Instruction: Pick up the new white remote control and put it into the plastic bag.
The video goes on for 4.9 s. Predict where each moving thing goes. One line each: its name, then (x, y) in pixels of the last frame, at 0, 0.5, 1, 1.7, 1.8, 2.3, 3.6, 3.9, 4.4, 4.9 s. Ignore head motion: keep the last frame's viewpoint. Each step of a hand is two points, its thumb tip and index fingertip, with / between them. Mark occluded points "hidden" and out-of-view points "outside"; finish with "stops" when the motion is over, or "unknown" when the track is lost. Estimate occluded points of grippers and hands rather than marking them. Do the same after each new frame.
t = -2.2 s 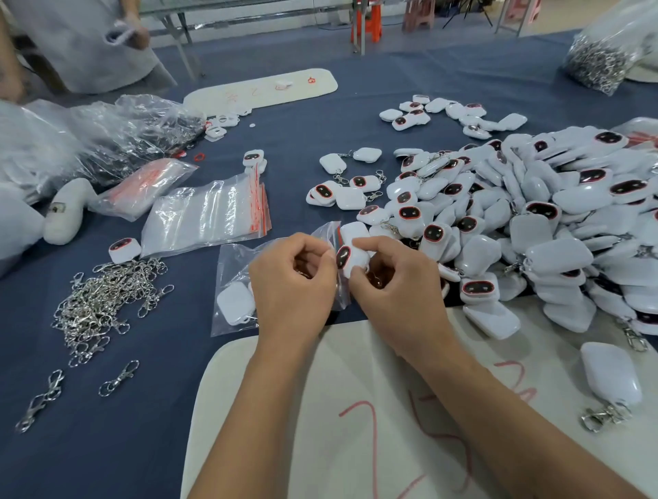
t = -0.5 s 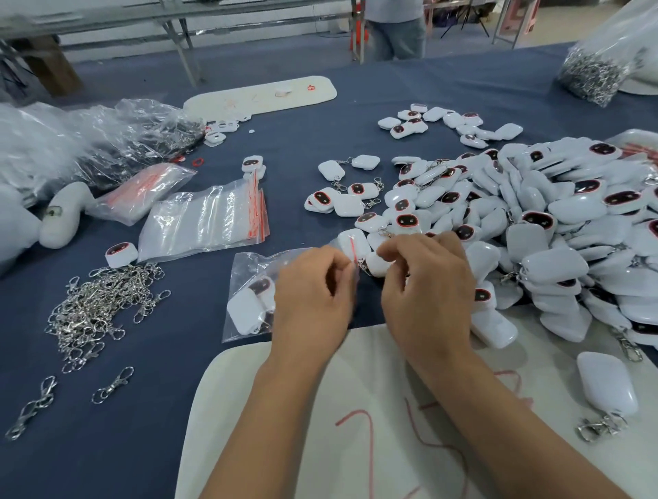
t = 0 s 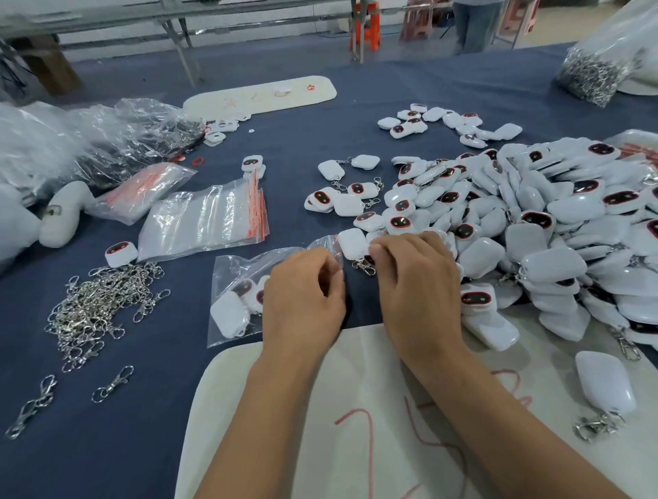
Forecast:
clear zip bag of remotes: (269, 288) (265, 287) (265, 287) (265, 287) (265, 287) (265, 287) (265, 287) (265, 287) (256, 289) (246, 291)
white remote control: (263, 293) (265, 293) (265, 293) (265, 293) (265, 293) (265, 293) (265, 293) (265, 293) (243, 299) (233, 303)
white remote control: (370, 258) (362, 253) (354, 261) (355, 258) (355, 258) (360, 259) (358, 259) (353, 255) (358, 256) (359, 255)
left hand: (332, 270)/(335, 278) (354, 253)/(360, 257) (349, 258)/(355, 258) (347, 255)/(358, 257) (347, 255)/(357, 256) (348, 260)/(358, 260) (341, 255)/(353, 251) (333, 253)/(347, 249) (313, 260)/(317, 253) (306, 261)/(295, 262)
right hand: (385, 241)/(380, 251) (373, 245)/(349, 248) (360, 254)/(340, 254) (360, 253)/(343, 252) (361, 252)/(343, 251) (362, 253)/(348, 255) (363, 250)/(359, 257) (356, 263)/(352, 248) (361, 264)/(360, 249) (360, 264)/(360, 242)

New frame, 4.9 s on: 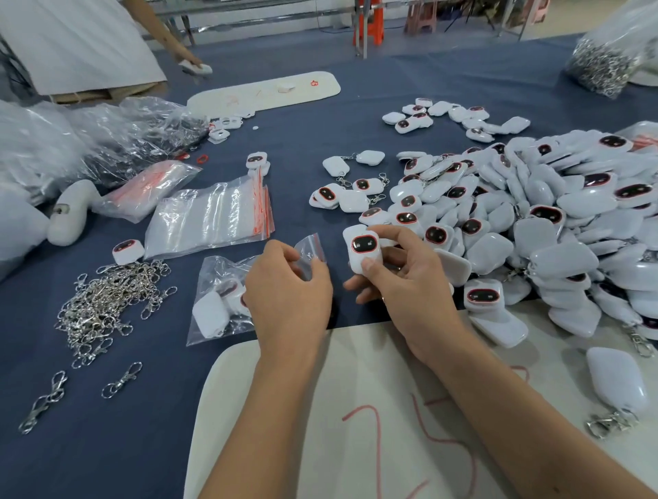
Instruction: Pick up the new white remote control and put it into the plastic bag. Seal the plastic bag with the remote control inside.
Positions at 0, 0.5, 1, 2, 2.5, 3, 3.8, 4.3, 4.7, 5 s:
clear zip bag of remotes: (252, 288) (256, 291) (263, 280) (301, 273) (309, 271) (288, 271) (300, 272) (304, 272) (309, 273) (309, 275)
white remote control: (240, 299) (249, 297) (266, 292) (303, 282) (305, 282) hidden hidden hidden hidden hidden
white remote control: (365, 251) (371, 246) (363, 240) (354, 251) (350, 260) hidden hidden hidden hidden hidden
left hand: (311, 258)/(300, 259) (325, 273)/(325, 276) (331, 273)/(343, 262) (220, 247)/(223, 237) (252, 253)/(249, 255) (348, 235)/(331, 250) (351, 251)/(354, 260) (336, 243)/(341, 256) (342, 243)/(345, 254) (336, 248)/(340, 261)
right hand: (366, 260)/(366, 238) (361, 264)/(379, 227) (367, 251)/(362, 249) (363, 258)/(354, 263) (371, 258)/(370, 254) (373, 278)/(341, 258) (346, 295)/(325, 295) (354, 296)/(326, 290) (356, 293)/(320, 282) (377, 282)/(347, 264)

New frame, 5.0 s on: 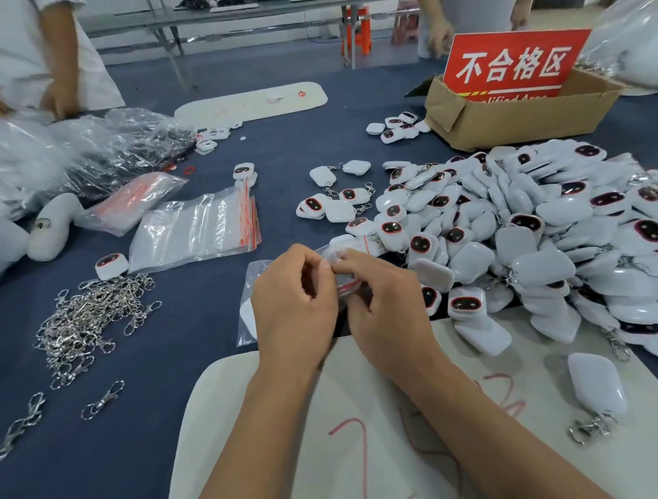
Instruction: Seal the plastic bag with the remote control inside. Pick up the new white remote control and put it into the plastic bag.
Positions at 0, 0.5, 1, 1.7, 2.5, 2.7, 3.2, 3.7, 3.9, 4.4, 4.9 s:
clear zip bag of remotes: (293, 288) (254, 288) stops
white remote control: (343, 245) (343, 245) (343, 272) (337, 264) (334, 268) (335, 266) (341, 268) (342, 268) (342, 268) (340, 268) (324, 246)
left hand: (322, 259)/(325, 272) (295, 270)/(298, 264) (288, 297)/(312, 278) (323, 251)/(326, 249) (324, 257)/(331, 258) (324, 257)/(331, 257) (332, 259)/(339, 258) (350, 272)/(345, 260) (350, 272)/(343, 262) (350, 274)/(342, 259) (329, 255)/(319, 248)
right hand: (362, 293)/(333, 275) (366, 287)/(356, 255) (333, 299)/(322, 267) (353, 257)/(343, 238) (350, 262)/(339, 244) (351, 260)/(341, 243) (352, 261)/(346, 251) (354, 262)/(350, 252) (354, 261)/(348, 251) (354, 259)/(348, 250) (336, 270)/(335, 256)

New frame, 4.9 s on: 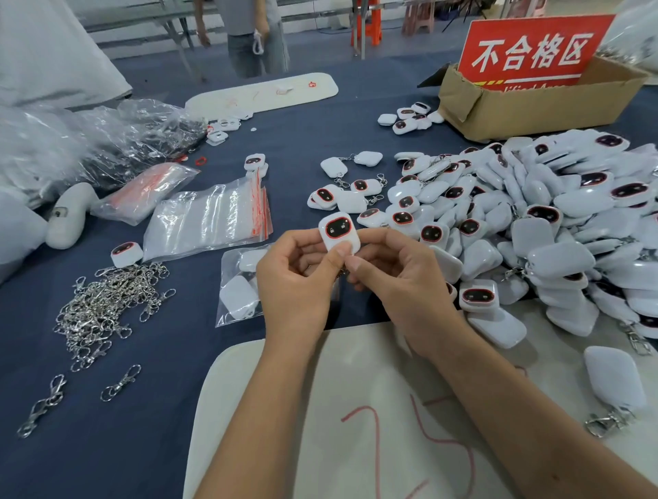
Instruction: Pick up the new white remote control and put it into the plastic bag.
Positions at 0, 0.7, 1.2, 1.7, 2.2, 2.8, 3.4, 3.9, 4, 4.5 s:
clear zip bag of remotes: (262, 280) (269, 278) (270, 279) (284, 274) (306, 271) (295, 275) stops
white remote control: (339, 235) (362, 238) (360, 247) (366, 249) (382, 245) (385, 236) (370, 259) (344, 275) hidden hidden
left hand: (342, 245)/(332, 238) (343, 263)/(326, 250) (316, 266)/(324, 276) (354, 247)/(358, 256) (258, 231)/(271, 249) (363, 268)/(354, 287) (341, 262)/(350, 271) (348, 253)/(352, 266) (339, 254)/(345, 265) (339, 250)/(345, 259)
right hand: (348, 260)/(348, 245) (378, 238)/(373, 237) (377, 241)/(376, 239) (381, 242)/(374, 234) (409, 235)/(398, 227) (417, 230)/(406, 218) (389, 245)/(382, 237) (366, 251)/(356, 250) (359, 256)/(333, 252) (360, 287)/(348, 295)

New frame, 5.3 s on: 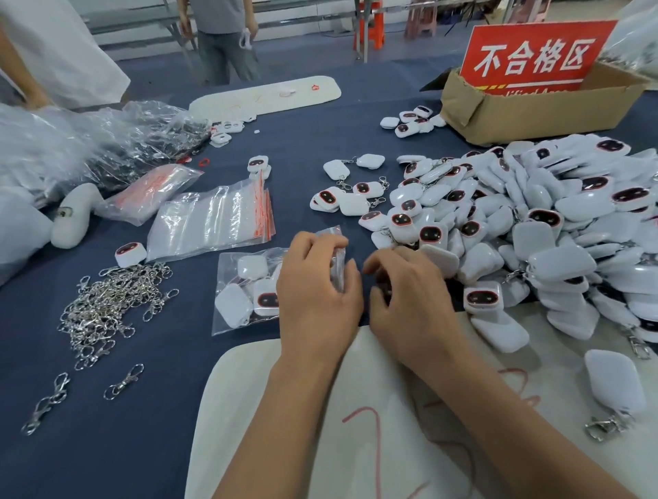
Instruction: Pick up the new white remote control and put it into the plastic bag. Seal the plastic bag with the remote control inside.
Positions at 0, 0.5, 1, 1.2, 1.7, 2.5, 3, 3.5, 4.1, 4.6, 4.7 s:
white remote control: (405, 291) (383, 290) (370, 255) (366, 256) (358, 262) (359, 261) (361, 260) (357, 260) (352, 253) (367, 239) (369, 242)
left hand: (345, 260)/(345, 243) (346, 268)/(360, 265) (350, 256)/(362, 264) (350, 259)/(362, 265) (350, 259)/(353, 254) (351, 256)/(355, 248) (362, 271)/(364, 250) (367, 268)/(354, 259) (362, 259)/(348, 252) (342, 241)/(339, 249) (355, 256)/(331, 255)
right hand: (381, 293)/(368, 279) (364, 274)/(386, 271) (371, 253)/(379, 226) (376, 249)/(371, 232) (366, 258)/(363, 246) (366, 253)/(357, 250) (366, 250)/(361, 250) (363, 249)/(356, 251) (362, 249)/(352, 247) (378, 248)/(375, 242) (385, 246)/(376, 240)

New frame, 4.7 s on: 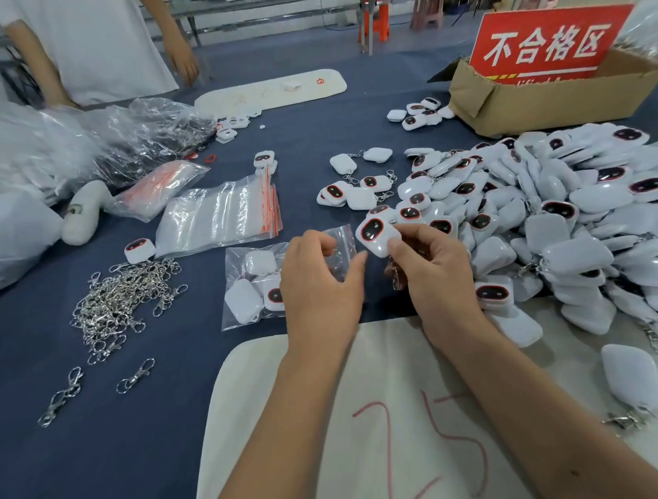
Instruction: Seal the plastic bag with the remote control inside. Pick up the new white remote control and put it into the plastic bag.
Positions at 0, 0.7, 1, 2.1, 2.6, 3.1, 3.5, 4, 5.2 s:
clear zip bag of remotes: (282, 280) (285, 277) (289, 278) (307, 273) (299, 274) (304, 274) (283, 278) stops
white remote control: (377, 236) (367, 249) (369, 265) hidden hidden hidden hidden hidden hidden
white remote control: hidden hidden (451, 254) (451, 254) (451, 254) (415, 263) (387, 270) (386, 247) (368, 254)
left hand: (364, 250)/(340, 249) (351, 266)/(355, 276) (347, 259)/(351, 268) (361, 249)/(361, 265) (346, 241)/(348, 253) (365, 262)/(362, 275) (356, 262)/(369, 233) (379, 247)/(380, 247) (358, 246)/(360, 247)
right hand: (393, 240)/(385, 234) (382, 247)/(378, 239) (378, 257)/(372, 253) (367, 266)/(377, 263) (367, 278)/(337, 272) (433, 270)/(424, 232) (386, 247)/(390, 230) (405, 221)/(373, 248) (376, 245)/(368, 228)

